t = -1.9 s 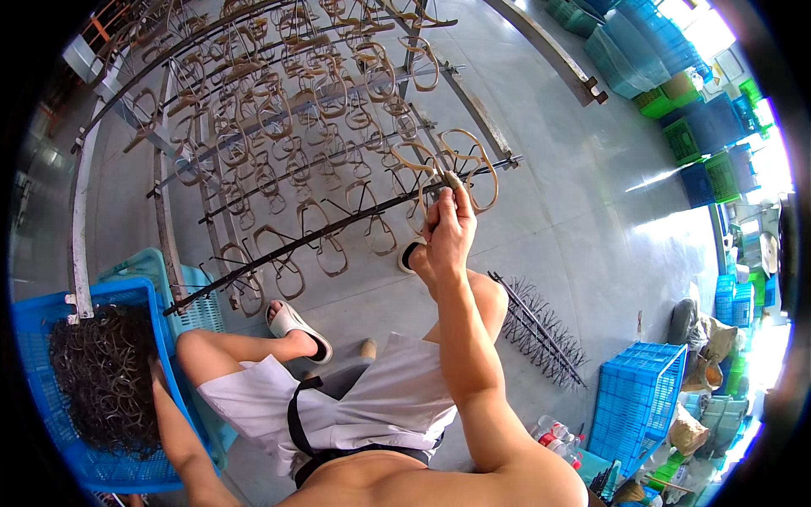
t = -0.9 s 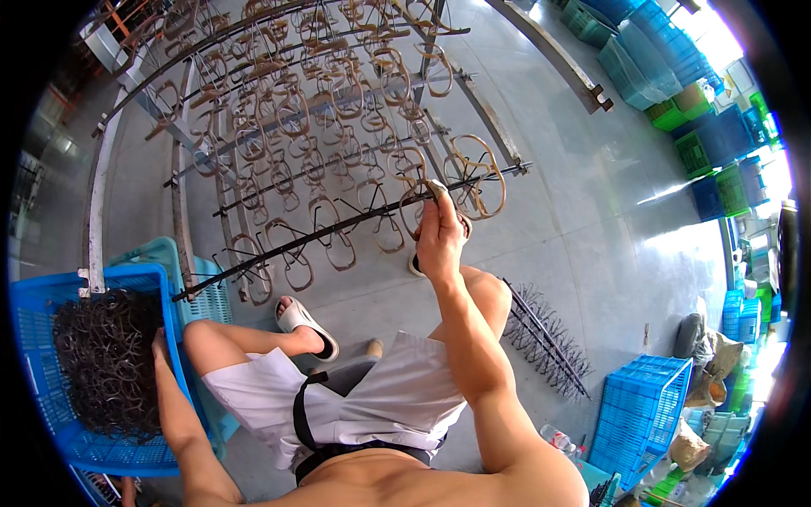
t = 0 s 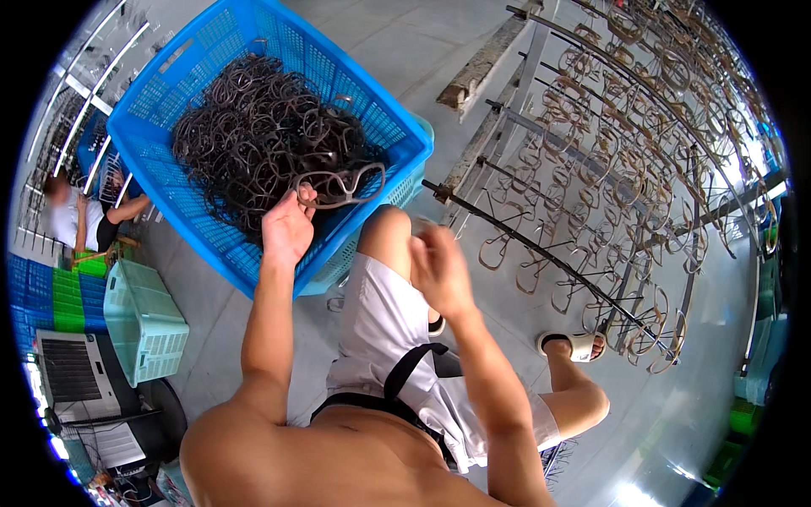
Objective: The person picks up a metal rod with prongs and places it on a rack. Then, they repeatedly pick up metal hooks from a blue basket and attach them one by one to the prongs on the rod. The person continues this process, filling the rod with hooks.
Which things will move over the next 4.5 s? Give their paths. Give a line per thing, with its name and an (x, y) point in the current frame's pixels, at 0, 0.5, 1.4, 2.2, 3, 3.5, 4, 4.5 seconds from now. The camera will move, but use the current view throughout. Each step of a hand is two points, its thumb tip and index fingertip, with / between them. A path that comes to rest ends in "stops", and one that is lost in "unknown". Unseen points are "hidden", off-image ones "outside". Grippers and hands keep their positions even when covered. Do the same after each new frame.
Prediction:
brown eyeglass frame: (338, 186) (592, 266) (627, 297) (629, 298) (619, 294) (619, 293) (617, 292) (623, 298)
brown eyeglass frame: hidden hidden (335, 187) (346, 182) (403, 197) (419, 223) (407, 224) (432, 251)
left hand: (291, 195)/(301, 196) (278, 199)/(267, 184) (294, 182)/(307, 167) (320, 183)/(327, 166) (367, 203)/(377, 180) (393, 218)/(406, 193) (375, 211)/(381, 195) (380, 230)/(397, 218)
right hand: (418, 242)/(417, 240) (580, 298)/(577, 289) (622, 319)/(620, 312) (626, 320)/(629, 310) (614, 310)/(618, 302) (612, 310)/(617, 301) (610, 307)/(615, 301) (620, 311)/(624, 303)

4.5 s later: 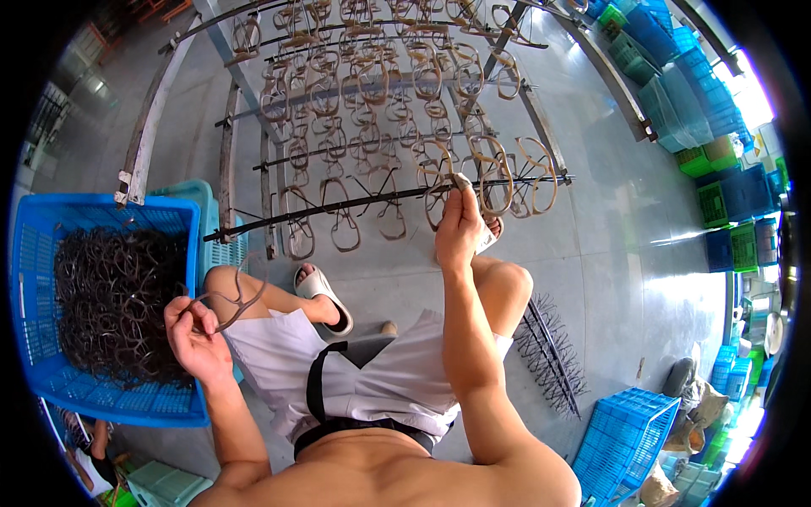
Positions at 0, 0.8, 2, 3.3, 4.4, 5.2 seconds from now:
brown eyeglass frame: (229, 295) (262, 287) (390, 200) (389, 194) (381, 194) hidden
brown eyeglass frame: hidden hidden hidden hidden (175, 296) (236, 309)
left hand: (182, 315)/(184, 297) (207, 300)/(212, 280) (230, 281)/(225, 266) (180, 290)/(188, 293) (160, 287)/(169, 284) (237, 357)/(230, 361)
right hand: (454, 194)/(454, 183) (448, 194)/(448, 186) (421, 229)/(415, 226) (412, 211)/(403, 206) (399, 209)/(394, 202) (310, 284)/(292, 277)

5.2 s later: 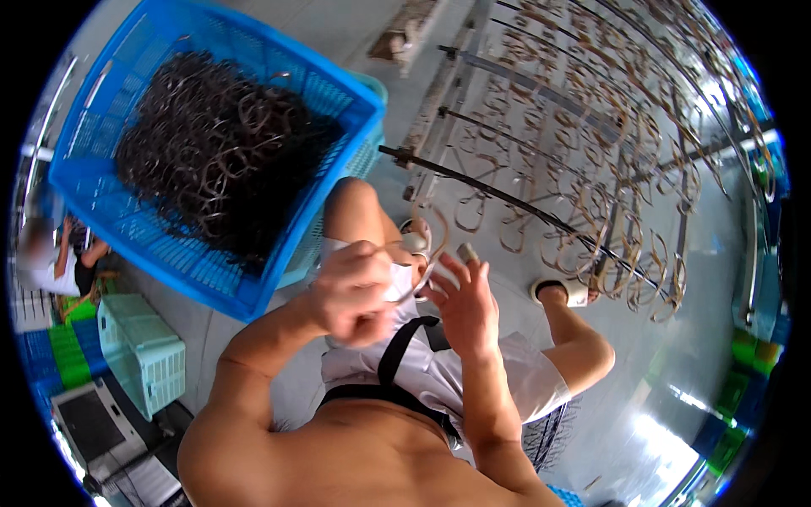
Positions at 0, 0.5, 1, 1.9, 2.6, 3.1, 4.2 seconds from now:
brown eyeglass frame: (416, 253) (580, 249) (536, 215) (537, 206) (518, 201) (527, 203) (533, 205)
brown eyeglass frame: hidden hidden (260, 127) (260, 166) (269, 157) (406, 215) (489, 185)
left hand: (382, 301)/(371, 301) (265, 154)/(253, 126) (250, 136)/(250, 117) (241, 150)/(246, 150) (280, 187)/(278, 176) (330, 210)/(348, 198) (344, 212)/(358, 204)
right hand: (483, 267)/(459, 246) (578, 285)/(584, 273) (536, 238)/(536, 231) (533, 232)/(534, 223) (513, 222)/(527, 205) (523, 223)/(532, 212) (489, 209)/(502, 200)

